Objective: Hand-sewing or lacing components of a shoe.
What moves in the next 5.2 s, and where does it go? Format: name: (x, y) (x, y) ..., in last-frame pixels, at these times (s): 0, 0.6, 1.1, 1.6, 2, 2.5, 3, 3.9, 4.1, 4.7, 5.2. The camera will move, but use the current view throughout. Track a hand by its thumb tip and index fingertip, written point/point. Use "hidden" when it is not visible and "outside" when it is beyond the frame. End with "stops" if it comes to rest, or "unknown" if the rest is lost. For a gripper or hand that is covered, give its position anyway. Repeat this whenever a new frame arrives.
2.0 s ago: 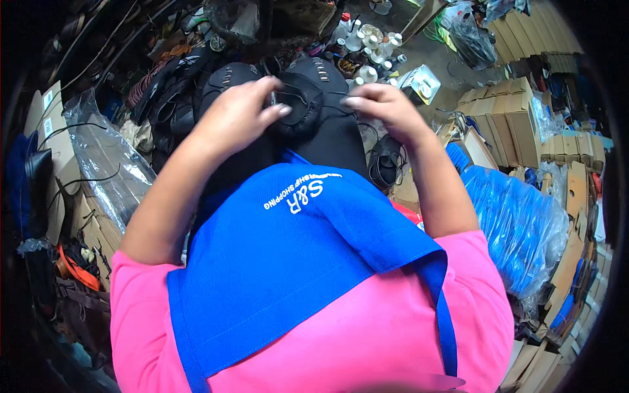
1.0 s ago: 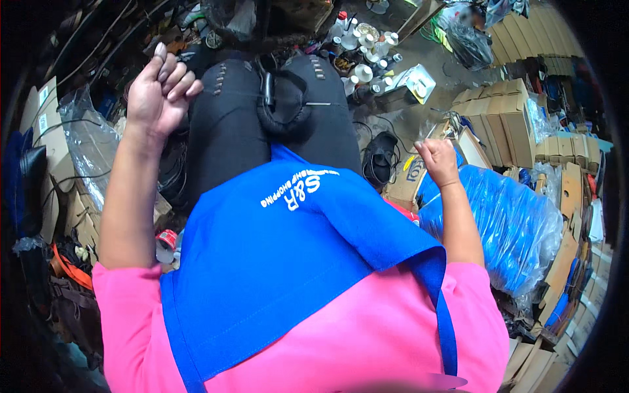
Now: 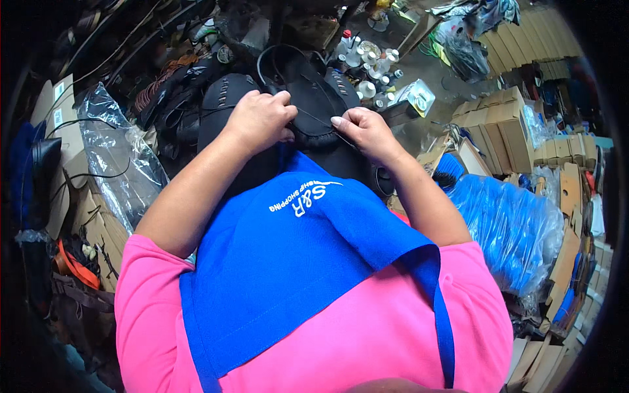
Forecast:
black leather shoe upper: (302, 96) (300, 103) (299, 104) (307, 117) (306, 119) (308, 121) (311, 120) (302, 111) (304, 114) stops
black thread with needles: (314, 133) (314, 121) (333, 122) (332, 118) (331, 119) (325, 118) (328, 118) (306, 112) (313, 117) stops
left hand: (284, 138)/(286, 117) (302, 152)/(301, 136) (241, 94)/(252, 81) (299, 117)/(314, 106) (300, 118)/(313, 107) (305, 118)/(315, 107) (309, 117)/(318, 107) (276, 119)/(287, 109) (285, 117)/(298, 109) (293, 121)/(302, 115) (292, 122)/(302, 113)
right hand: (330, 120)/(343, 132) (325, 122)/(345, 130) (357, 130)/(372, 142) (354, 128)/(341, 117) (353, 124)/(342, 117) (346, 118)/(333, 113) (347, 120)/(338, 117) (341, 138)/(328, 122) (343, 124)/(328, 116) (343, 126)/(326, 117) (339, 129)/(328, 115)

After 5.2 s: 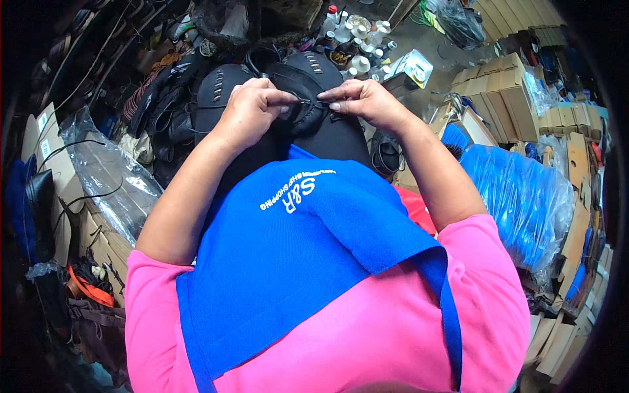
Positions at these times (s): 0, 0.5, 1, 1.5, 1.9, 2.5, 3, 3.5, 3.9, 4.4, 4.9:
black thread with needles: (308, 101) (316, 99) (316, 102) (313, 100) (311, 105) (325, 95) (333, 94) (312, 102) (303, 103) (319, 103) (286, 103)
left hand: (283, 110)/(292, 99) (299, 109)/(297, 101) (302, 100)/(295, 97) (290, 108)/(288, 94) (298, 108)/(300, 98) (297, 104)/(299, 96) (298, 103)/(296, 101) (296, 108)/(297, 103) (204, 121)/(211, 113) (274, 107)/(269, 113) unknown
right hand: (334, 111)/(321, 97) (324, 106)/(317, 99) (328, 107)/(315, 98) (325, 107)/(315, 98) (321, 105)/(322, 101) (328, 99)/(326, 94) (360, 69)/(360, 61) (337, 101)/(329, 96) (385, 108)/(385, 106) (387, 48)/(370, 63) (485, 161)/(486, 159)

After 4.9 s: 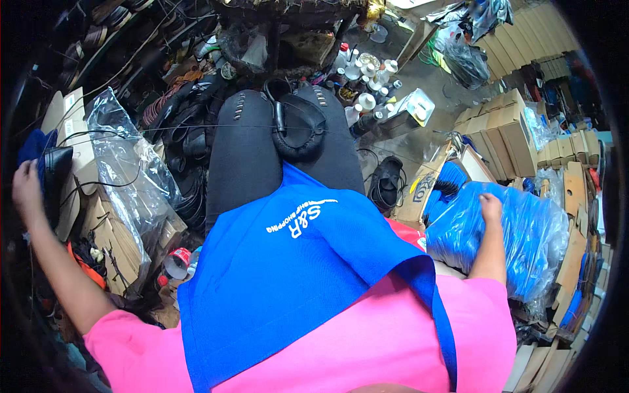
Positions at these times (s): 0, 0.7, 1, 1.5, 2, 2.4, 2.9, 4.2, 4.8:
black leather shoe upper: (297, 124) (307, 133) (308, 134) (306, 141) (298, 124) (298, 124) (298, 124) (304, 132) (303, 131)
black thread with needles: (290, 128) (322, 127) (321, 130) (314, 123) (295, 131) (310, 117) (326, 128) stops
left hand: (30, 163)/(25, 161) (306, 128)/(307, 124) (306, 132)/(315, 128) (300, 135)/(314, 125) (253, 136)/(256, 123) (241, 61)/(255, 84) (191, 119)/(191, 107) (300, 129)/(312, 118) (302, 128)/(312, 119)
right hand: (480, 196)/(481, 194) (338, 129)/(332, 121) (329, 138)/(328, 131) (336, 135)/(326, 134) (337, 149)/(339, 139) (385, 94)/(371, 100) (399, 135)/(401, 120) (350, 129)/(337, 123) (344, 124)/(335, 120)

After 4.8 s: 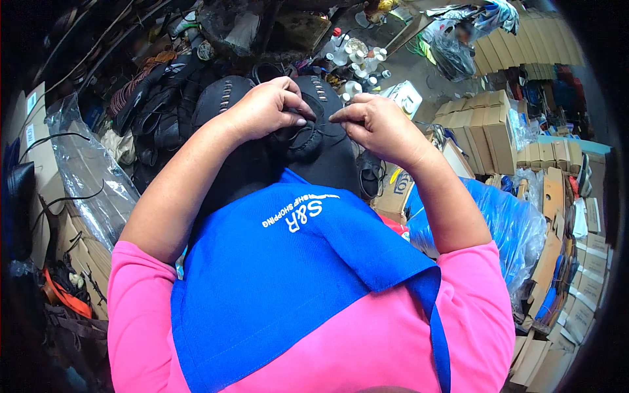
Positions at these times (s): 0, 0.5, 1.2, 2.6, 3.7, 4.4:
black leather shoe upper: (300, 130) (300, 133) (302, 134) (298, 122) stops
black thread with needles: (324, 126) (323, 127) (321, 125) (303, 119) (305, 126) (307, 125)
right hand: (349, 127)/(338, 121) (346, 129)/(336, 124) (339, 128)/(329, 123) (334, 144)/(321, 130) (335, 139)/(318, 127) (332, 134)/(318, 123)

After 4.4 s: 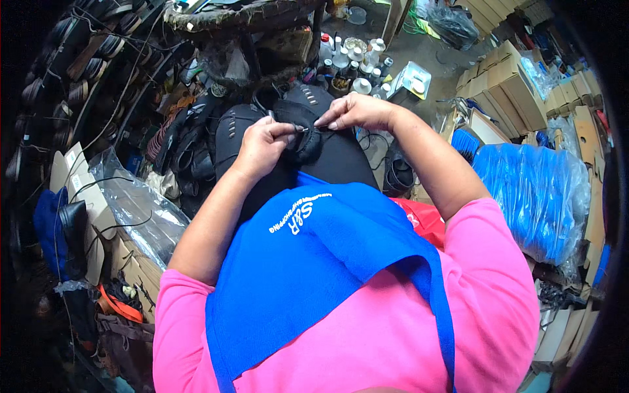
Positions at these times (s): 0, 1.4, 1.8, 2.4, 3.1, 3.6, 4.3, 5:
black leather shoe upper: (299, 128) (302, 132) (301, 134) (298, 133) (300, 133) (300, 129) (303, 129) (279, 127)
black thread with needles: (308, 129) (311, 127) (310, 130) (306, 130) (311, 128) (308, 128) (329, 116) (289, 127)
left hand: (288, 140)/(293, 130) (297, 135)/(296, 126) (297, 133)/(293, 128) (288, 142)/(281, 138) (297, 137)/(293, 127) (290, 137)/(290, 129) (298, 133)/(299, 127) (253, 154)/(254, 149)
right hand: (333, 131)/(318, 125) (324, 133)/(315, 125) (317, 130)/(317, 127) (324, 131)/(316, 128) (326, 133)/(316, 128) (318, 130)/(325, 127) (345, 91)/(347, 84) (398, 81)/(393, 82)

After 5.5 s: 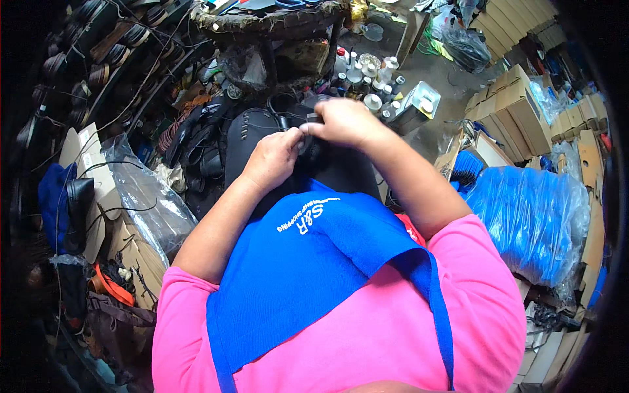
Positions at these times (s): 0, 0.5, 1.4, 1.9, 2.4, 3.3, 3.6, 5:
black leather shoe upper: (299, 136) (296, 136) (296, 136) (314, 144) (310, 146) (306, 137) (297, 135) (299, 112)
black thread with needles: (300, 138) (289, 127) (311, 134) (324, 130) (325, 135) (310, 135) (327, 119) (296, 147)
left hand: (296, 147)/(298, 141) (260, 133)/(260, 135) (245, 152)/(250, 131) (312, 134)/(315, 131) (310, 143)/(322, 134) (294, 143)/(288, 131) (267, 114)/(262, 129) (255, 95)/(250, 91)
right hand: (309, 128)/(320, 116) (315, 97)/(305, 101) (405, 152)/(399, 147) (338, 130)/(331, 125) (337, 140)/(330, 134) (331, 124)/(330, 125) (343, 91)/(342, 98) (327, 142)/(336, 142)

